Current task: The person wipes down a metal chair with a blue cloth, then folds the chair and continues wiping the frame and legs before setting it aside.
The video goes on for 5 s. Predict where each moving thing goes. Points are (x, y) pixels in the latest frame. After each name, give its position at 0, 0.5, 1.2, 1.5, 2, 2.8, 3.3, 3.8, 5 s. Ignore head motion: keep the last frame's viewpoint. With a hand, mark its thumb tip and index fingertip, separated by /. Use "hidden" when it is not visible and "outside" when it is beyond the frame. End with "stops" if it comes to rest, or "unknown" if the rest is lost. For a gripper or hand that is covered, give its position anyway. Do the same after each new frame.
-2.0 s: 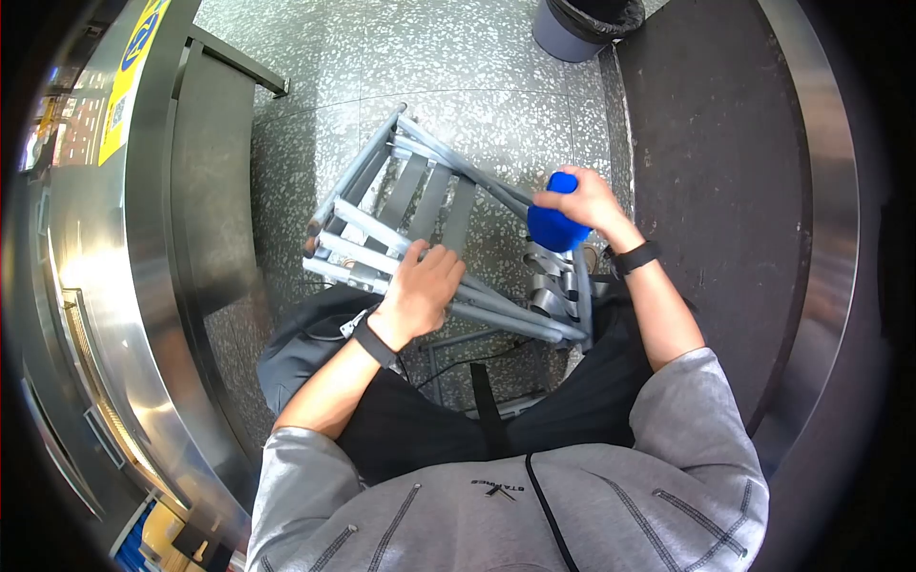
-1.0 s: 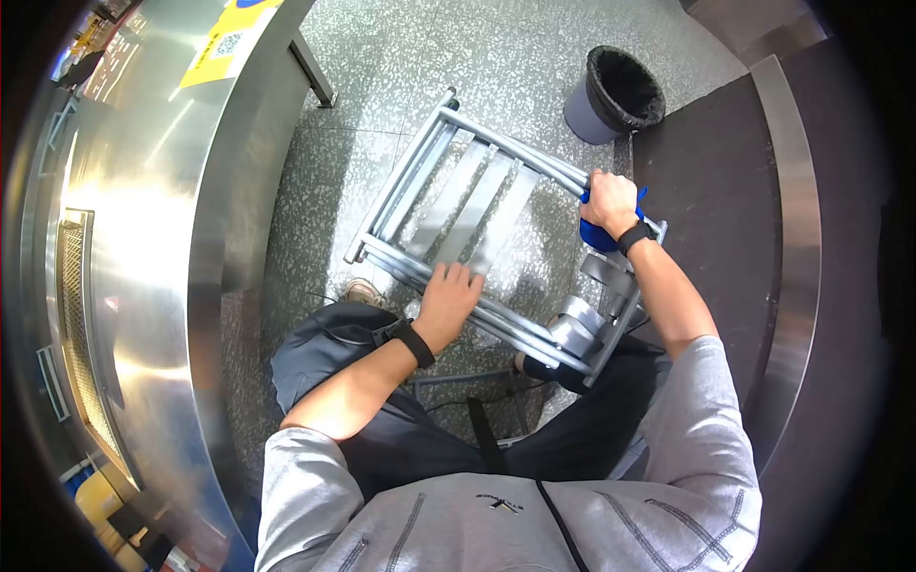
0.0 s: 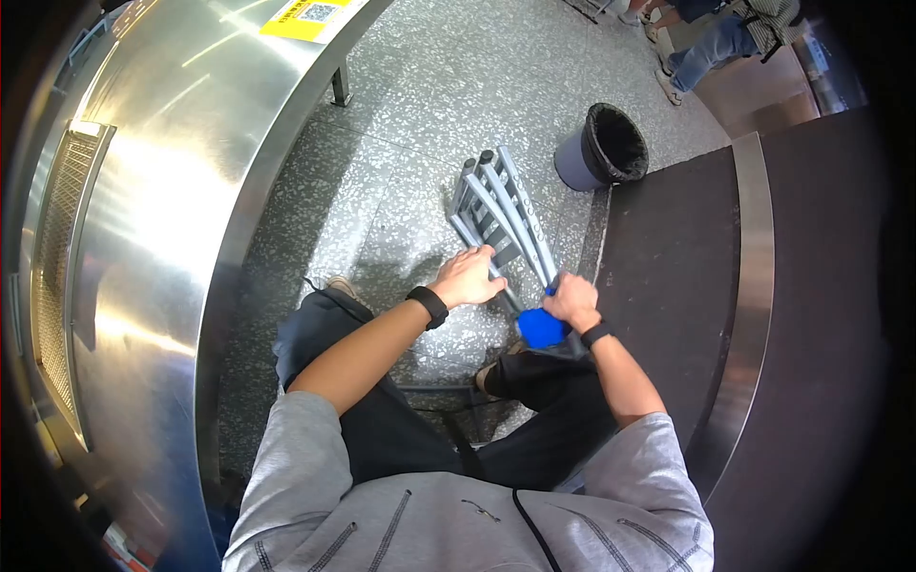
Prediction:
gray metal folding chair: (512, 240) (478, 260) (495, 259) (494, 250) (479, 265) (474, 261) (484, 268) (484, 267) (508, 268)
blue cloth: (541, 327) (490, 337) (504, 296) (494, 278) (488, 282) (468, 271) (452, 285) (442, 312) (466, 249)
left hand: (503, 282)/(485, 252) (495, 300)/(482, 276) (493, 296)/(487, 279) (484, 278)/(485, 265) (478, 277)/(480, 263) (457, 262)/(457, 246) (454, 269)/(447, 258) (449, 297)/(444, 291) (445, 244)/(461, 231)
right hand: (548, 298)/(562, 287) (491, 312)/(507, 315) (515, 277)/(530, 276) (491, 305)/(494, 297) (491, 320)/(491, 304) (491, 314)/(493, 300) (503, 306)/(510, 295) (506, 273)/(512, 276) (525, 288)/(534, 285)

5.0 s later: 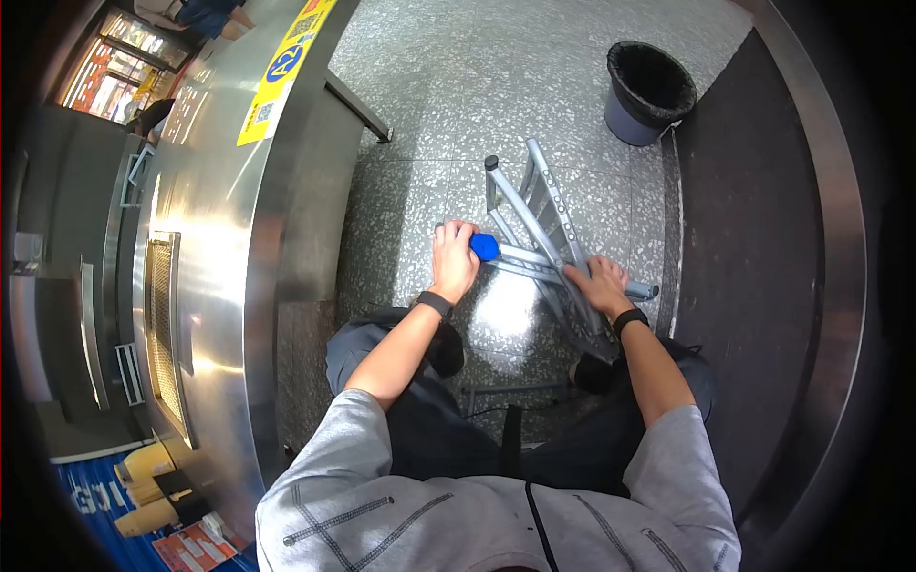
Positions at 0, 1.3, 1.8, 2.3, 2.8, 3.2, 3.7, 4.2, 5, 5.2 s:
gray metal folding chair: (547, 255) (527, 269) (513, 255) (513, 255) (513, 255) (513, 255) (513, 255) (513, 255) (550, 275) (536, 278)
blue cloth: (484, 247) (461, 272) (519, 266) (493, 232) (461, 191) (480, 216) (459, 202) (504, 269) (577, 241) (536, 229)
left hand: (462, 248)/(474, 232) (445, 264)/(455, 256) (495, 270)/(494, 231) (346, 172)/(360, 177) (316, 178)/(332, 189) (337, 171)/(351, 174) stops
right hand: (566, 271)/(587, 266) (534, 276)/(559, 254) (527, 263)/(528, 233) (503, 216)/(493, 191) (452, 186)/(473, 170) (482, 234)/(492, 211) (460, 215)/(472, 196) (513, 276)/(516, 262) (568, 217)/(597, 220) (523, 224)/(541, 216)

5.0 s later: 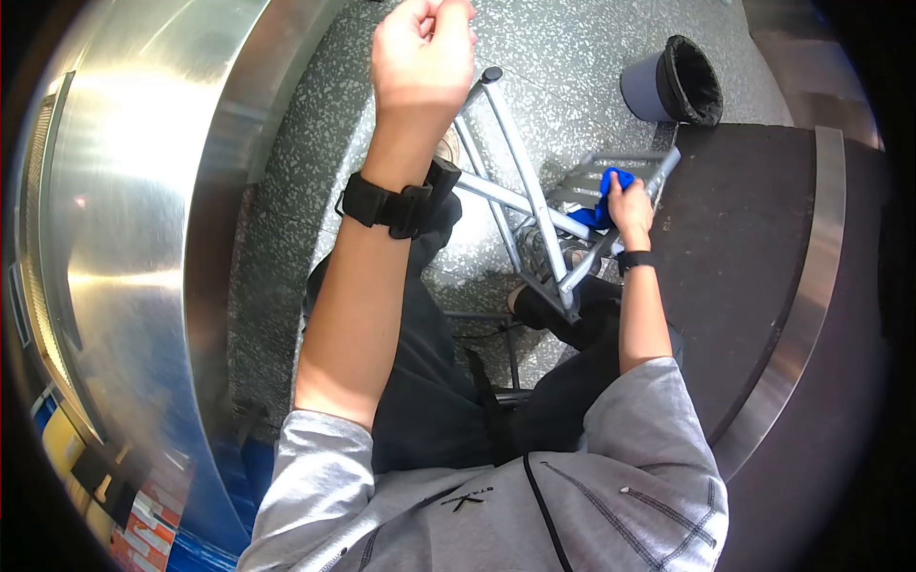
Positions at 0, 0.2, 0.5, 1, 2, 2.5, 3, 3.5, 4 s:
blue cloth: (605, 197) (601, 179) (483, 154) (493, 183) (589, 215) (546, 229) (530, 184) (588, 227) (599, 212)
left hand: (456, 1)/(466, 16) outside/(470, 13) outside/(468, 4) outside/(477, 12) (566, 13)/(572, 29) (574, 23)/(581, 41) (577, 27)/(578, 39) (573, 26)/(577, 34) (586, 31)/(587, 50)
right hand: (611, 172)/(630, 186) (593, 168)/(606, 167) (440, 172)/(436, 146) (500, 202)/(493, 189) (586, 214)/(597, 198) (537, 249)/(557, 225) (530, 190)/(548, 174) (593, 235)/(598, 216) (609, 208)/(615, 190)

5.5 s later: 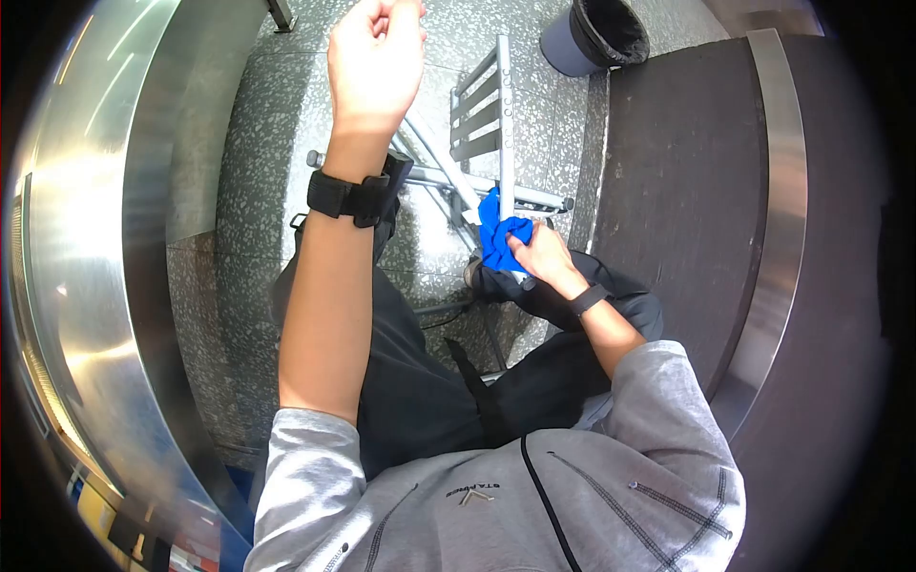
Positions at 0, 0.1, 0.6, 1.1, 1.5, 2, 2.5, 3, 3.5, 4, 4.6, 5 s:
gray metal folding chair: (484, 179) (476, 178) (476, 178) (468, 172) (512, 128) (554, 47) (548, 76) (591, 77) (624, 77) (606, 111) (606, 106) (619, 132)
blue cloth: (502, 237) (503, 237) (500, 32) (433, 30) (437, 32) (394, 6) (267, 32) (276, 60) (356, 56) (359, 56) (364, 58) (373, 61)
left hand: (408, 2)/(419, 14) (412, 5)/(421, 14) (489, 68)/(478, 41) (411, 38)/(404, 9) (408, 39)/(407, 6) (353, 17)/outside (237, 52)/(233, 11) (249, 77)/(253, 35) (320, 69)/(325, 28) (328, 69)/(334, 24) (336, 70)/(343, 25) (346, 72)/(352, 28)
right hand: (511, 238)/(523, 234) (513, 235)/(523, 229) (584, 15)/(521, 22) (489, 79)/(493, 89) (616, 23)/(613, 41) (728, 22)/(711, 31) (724, 62)/(710, 62) (748, 69)/(734, 71) (683, 77)/(682, 100) (595, 152)/(609, 158) (619, 153)/(633, 173) (718, 215)/(707, 212)

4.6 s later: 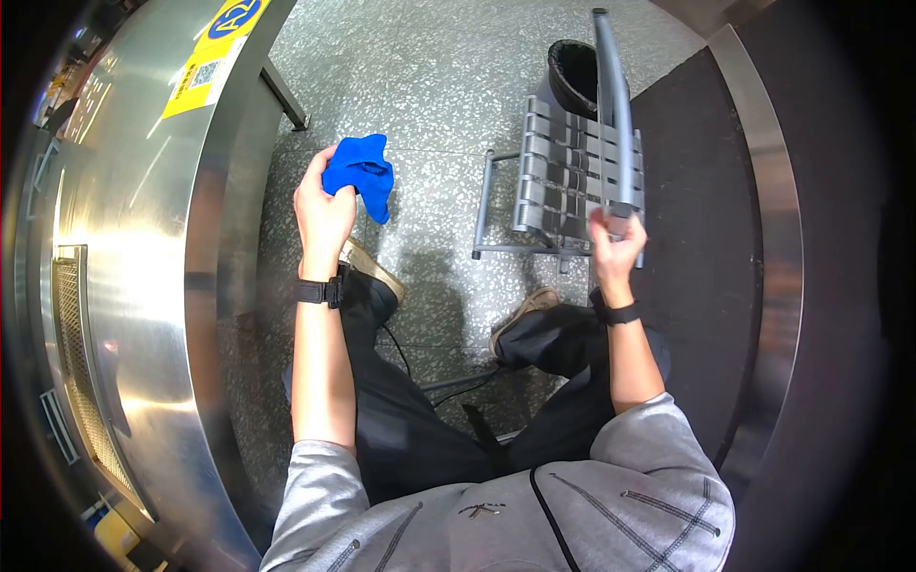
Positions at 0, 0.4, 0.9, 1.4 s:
gray metal folding chair: (575, 172) (595, 192) (597, 171) (587, 165)
blue cloth: (361, 173) (369, 174) (373, 176) (330, 169)
left hand: (340, 186)/(339, 146) (349, 186)/(348, 147) (352, 188)/(352, 147) (301, 185)/(303, 135)
right hand: (588, 214)/(605, 229) (697, 246)/(688, 245) (697, 218)/(682, 211) (671, 179)/(656, 174)

